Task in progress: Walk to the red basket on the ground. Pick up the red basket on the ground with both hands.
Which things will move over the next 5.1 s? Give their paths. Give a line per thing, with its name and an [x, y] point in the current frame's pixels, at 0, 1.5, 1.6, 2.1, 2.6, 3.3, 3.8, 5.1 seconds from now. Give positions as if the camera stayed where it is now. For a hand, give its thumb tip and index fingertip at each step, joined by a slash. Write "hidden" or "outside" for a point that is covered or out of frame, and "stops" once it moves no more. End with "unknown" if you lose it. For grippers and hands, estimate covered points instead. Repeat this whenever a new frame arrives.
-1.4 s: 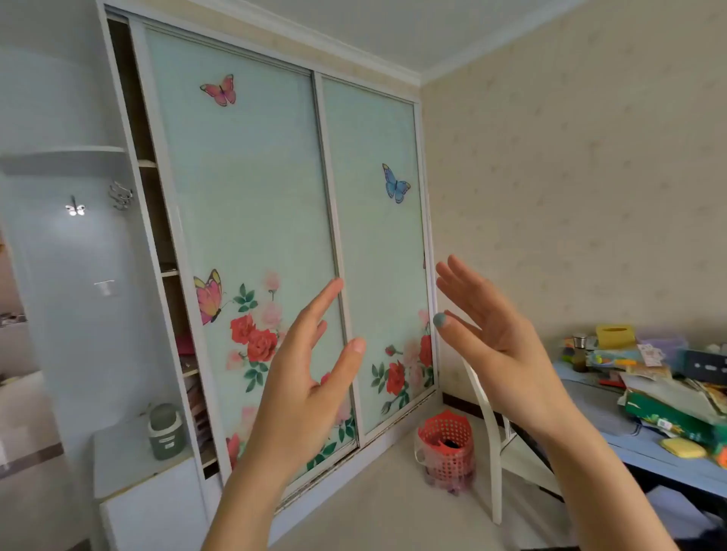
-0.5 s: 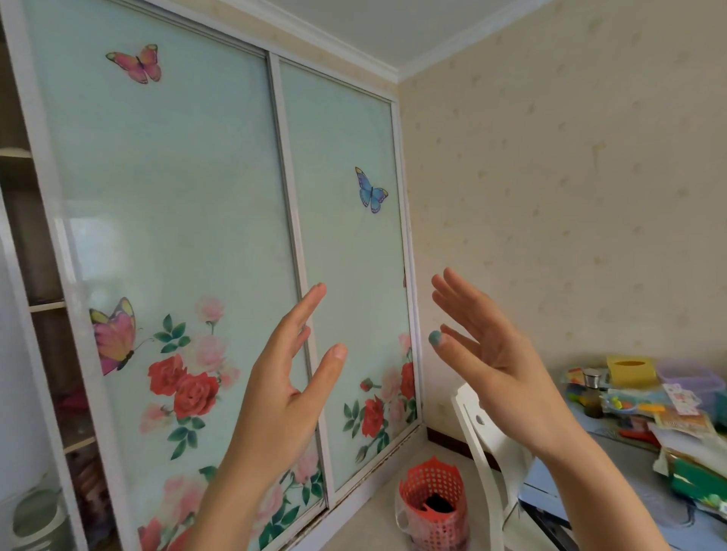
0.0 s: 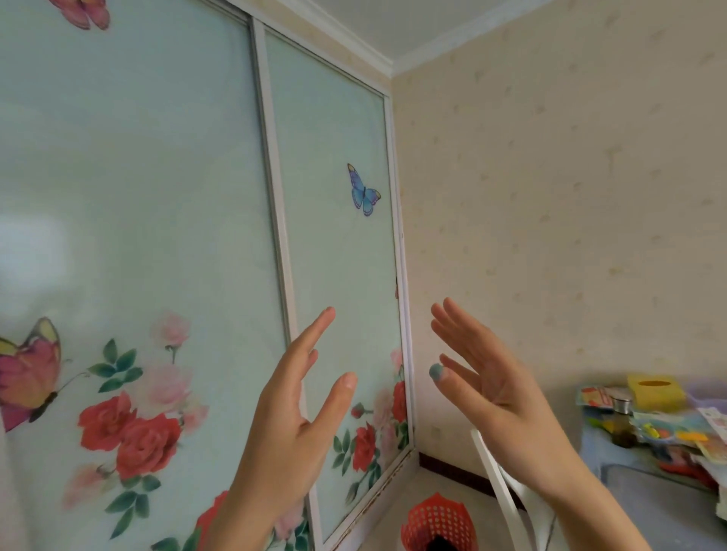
red plastic basket: [438, 529] [438, 529] [438, 529] [438, 529] [438, 529] [438, 529] [438, 529] [438, 550]
left hand: [354, 381]/[332, 308] [345, 301]/[343, 283] [346, 299]/[344, 283] [357, 293]/[359, 280] [379, 318]/[383, 308] [408, 391]/[412, 385] [415, 435]/[417, 430] [405, 537]/[407, 532]
right hand: [436, 370]/[443, 300] [372, 305]/[379, 285] [372, 304]/[380, 286] [377, 298]/[387, 284] [400, 323]/[411, 311] [433, 397]/[442, 385] [442, 446]/[452, 440] outside

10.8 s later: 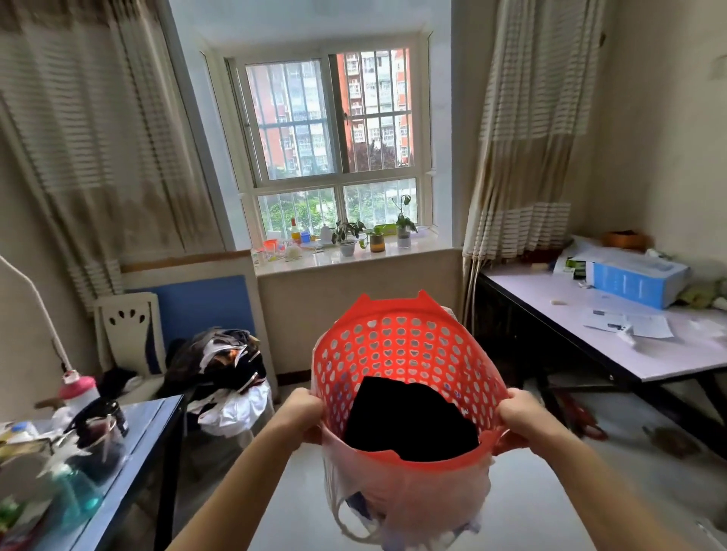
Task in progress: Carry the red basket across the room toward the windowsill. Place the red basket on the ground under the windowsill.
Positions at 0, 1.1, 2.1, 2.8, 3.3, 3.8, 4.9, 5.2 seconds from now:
red plastic basket: [409, 403] [400, 284] [393, 250] [388, 233] [384, 241] [387, 273] [393, 343] [394, 358]
left hand: [320, 417]/[332, 417] [354, 287]/[359, 287] [359, 252]/[364, 254] [360, 238]/[363, 239] [357, 245]/[361, 246] [361, 281]/[365, 277] [372, 353]/[375, 348] [374, 367]/[376, 366]
right hand: [501, 412]/[489, 407] [450, 285]/[444, 283] [430, 253]/[426, 253] [414, 233]/[413, 233] [412, 241]/[408, 242] [415, 276]/[412, 276] [417, 348]/[415, 343] [419, 363]/[418, 359]

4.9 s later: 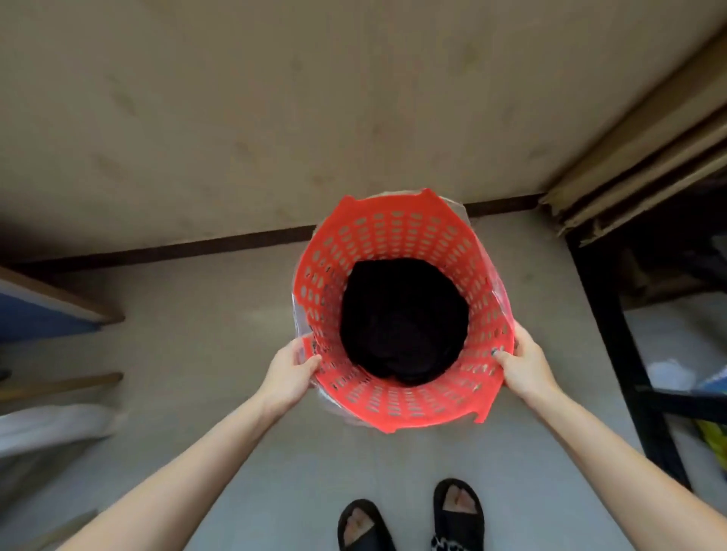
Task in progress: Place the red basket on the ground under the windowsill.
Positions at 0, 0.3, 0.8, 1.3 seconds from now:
red plastic basket: [402, 311] [396, 326] [392, 338] [393, 356]
left hand: [316, 359]/[329, 340] [325, 367]/[334, 359] [330, 376]/[335, 364] [329, 389]/[328, 379]
right hand: [497, 359]/[486, 321] [477, 367]/[471, 335] [464, 371]/[456, 342] [451, 376]/[454, 358]

